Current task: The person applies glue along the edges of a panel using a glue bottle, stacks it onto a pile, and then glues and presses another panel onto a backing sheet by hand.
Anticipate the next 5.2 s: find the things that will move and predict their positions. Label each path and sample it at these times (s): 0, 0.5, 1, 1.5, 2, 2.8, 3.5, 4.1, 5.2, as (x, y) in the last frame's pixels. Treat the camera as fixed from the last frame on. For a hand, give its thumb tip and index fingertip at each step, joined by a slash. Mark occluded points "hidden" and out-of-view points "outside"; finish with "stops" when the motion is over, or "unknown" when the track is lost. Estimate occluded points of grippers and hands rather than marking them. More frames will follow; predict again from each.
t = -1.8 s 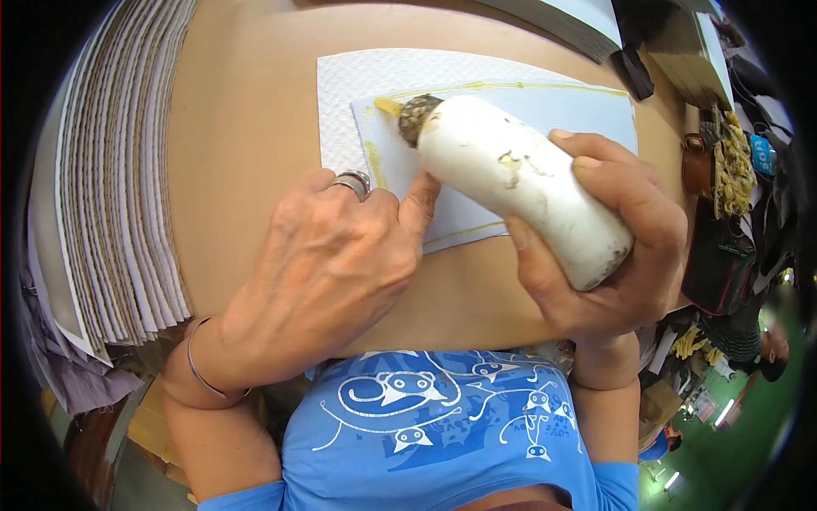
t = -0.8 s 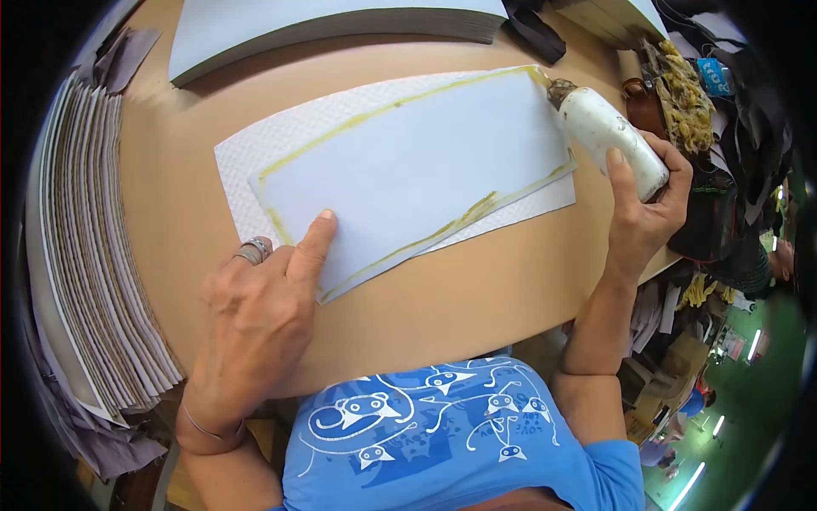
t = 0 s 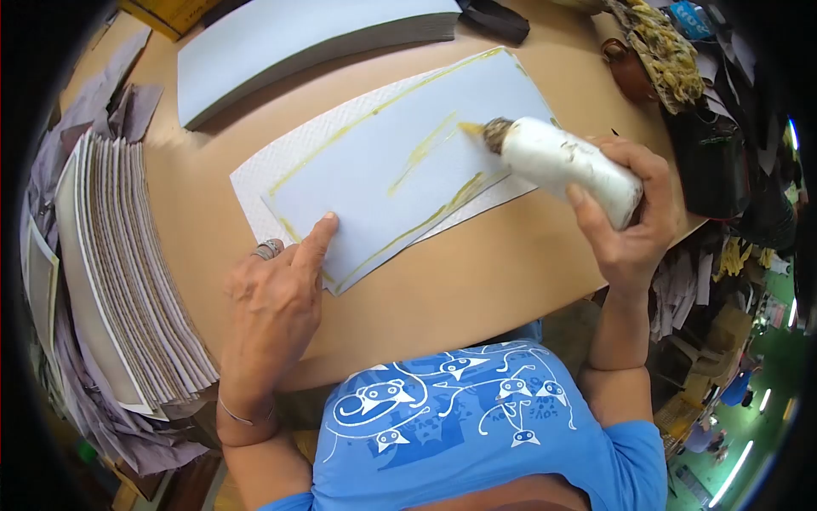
white glue bottle: (564, 166) (624, 146) (636, 144) stops
grey panel with pale blue back: (415, 162) (415, 162) (407, 153) (417, 148) (406, 137) (413, 167) (399, 146) (393, 160) (398, 169)
left hand: (307, 267)/(329, 219) (342, 268)/(322, 226) (298, 286)/(325, 216) (303, 251)/(306, 211) (281, 249)/(282, 211) (262, 256)/(256, 250) (225, 242)/(227, 257) (257, 234)/(255, 249) (262, 223)/(253, 244)
right hand: (576, 188)/(611, 148) (645, 174)/(655, 156) (577, 171)/(576, 135) (566, 154)/(570, 104) (575, 128)/(583, 113) (585, 135)/(589, 119) (570, 58)/(556, 27) (517, 64)/(509, 36) (515, 70)/(513, 36)

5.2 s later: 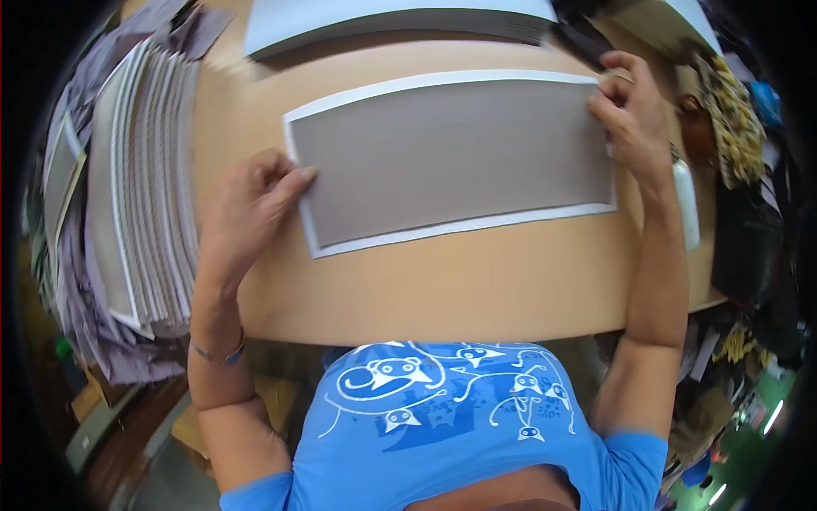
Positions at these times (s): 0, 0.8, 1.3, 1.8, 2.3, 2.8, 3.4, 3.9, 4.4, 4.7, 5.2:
left hand: (304, 171)/(289, 190) (308, 168)/(290, 188) (308, 169)/(287, 189) (308, 167)/(289, 188) (309, 170)/(295, 184) (306, 169)/(277, 180) (305, 165)/(302, 121) (335, 206)/(307, 153) (327, 242)/(284, 186) (326, 240)/(292, 176) (325, 239)/(310, 178)
right hand: (595, 97)/(601, 63) (601, 97)/(603, 66) (601, 99)/(610, 71) (604, 103)/(612, 75) (599, 106)/(606, 77) (599, 107)/(602, 75) (603, 111)/(586, 65) (603, 104)/(579, 60) (339, 175)/(294, 131) (343, 177)/(292, 122) (332, 213)/(289, 126)

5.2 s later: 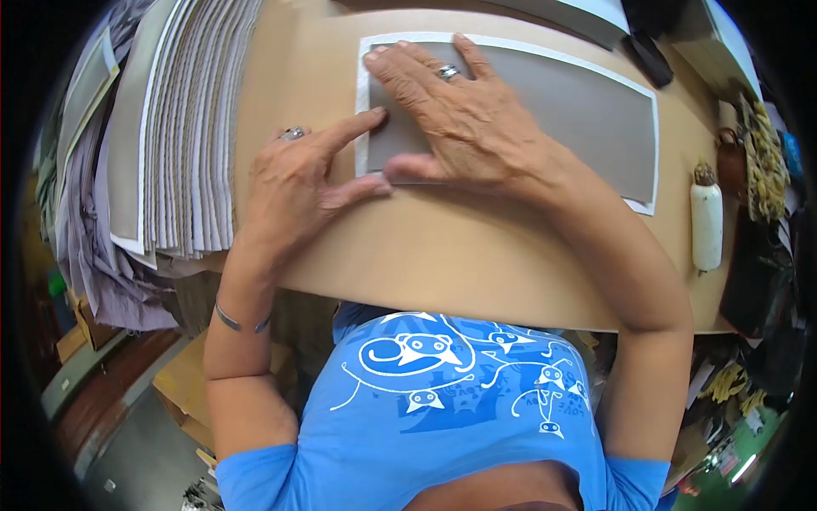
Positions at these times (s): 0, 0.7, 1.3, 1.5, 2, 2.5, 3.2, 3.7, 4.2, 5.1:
left hand: (380, 184)/(379, 117) (387, 181)/(389, 115) (314, 110)/(327, 72) (293, 82)/(363, 55) (391, 70)/(506, 79) (397, 93)/(544, 108) (421, 138)/(529, 103) (374, 112)/(545, 119) (440, 175)/(522, 91) (408, 159)/(517, 98)
right hand: (394, 158)/(373, 57) (572, 158)/(600, 77) (606, 149)/(636, 78) (601, 151)/(632, 83) (551, 191)/(620, 73) (578, 198)/(626, 90) (600, 158)/(606, 82) (603, 215)/(655, 148) (585, 158)/(601, 119) (582, 186)/(622, 121)

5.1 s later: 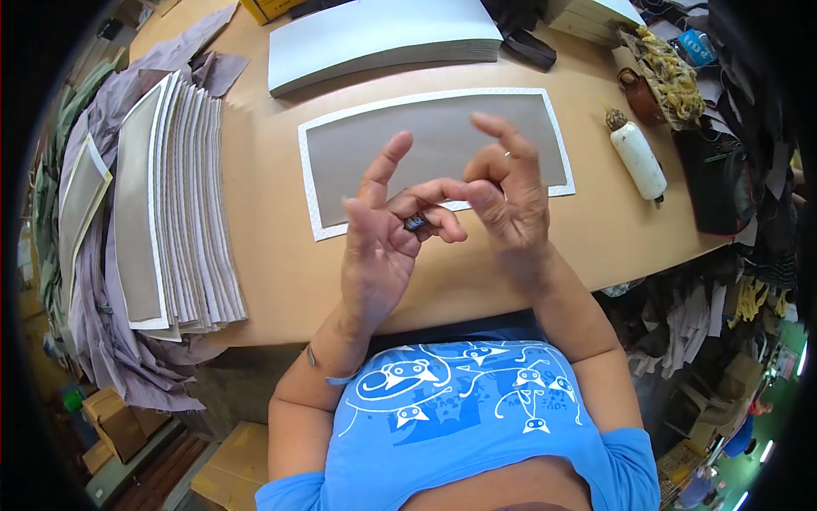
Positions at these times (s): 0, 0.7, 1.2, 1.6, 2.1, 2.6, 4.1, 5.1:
left hand: (326, 203)/(406, 140) (316, 179)/(420, 166) (317, 164)/(415, 150) (355, 164)/(429, 165) (392, 171)/(411, 178) (389, 170)/(415, 157) (400, 190)/(393, 141) (415, 194)/(399, 151)
right hand: (469, 180)/(477, 118) (446, 209)/(447, 128) (441, 219)/(451, 126) (469, 213)/(456, 128) (479, 206)/(481, 116) (491, 188)/(466, 120) (433, 210)/(447, 143) (483, 164)/(459, 140)

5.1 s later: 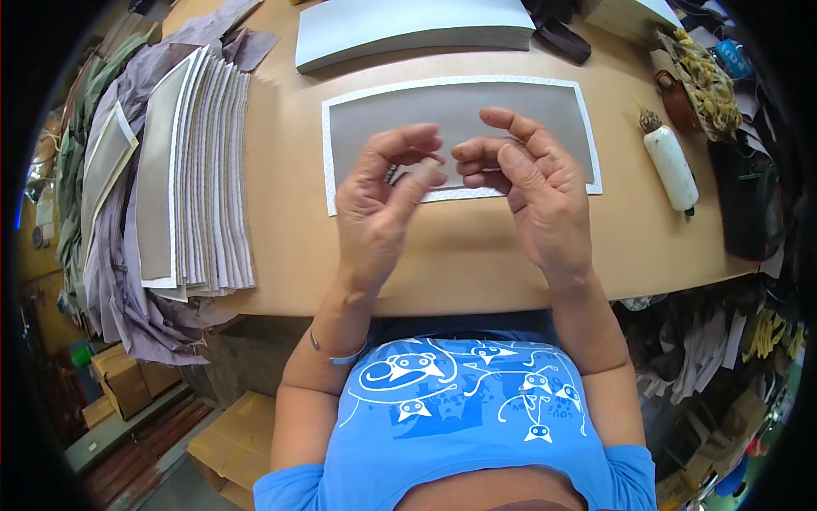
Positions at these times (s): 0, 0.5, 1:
left hand: (433, 170)/(420, 125) (400, 150)/(416, 140) (461, 180)/(454, 193)
right hand: (507, 145)/(484, 120) (568, 135)/(457, 121) (549, 163)/(542, 100)

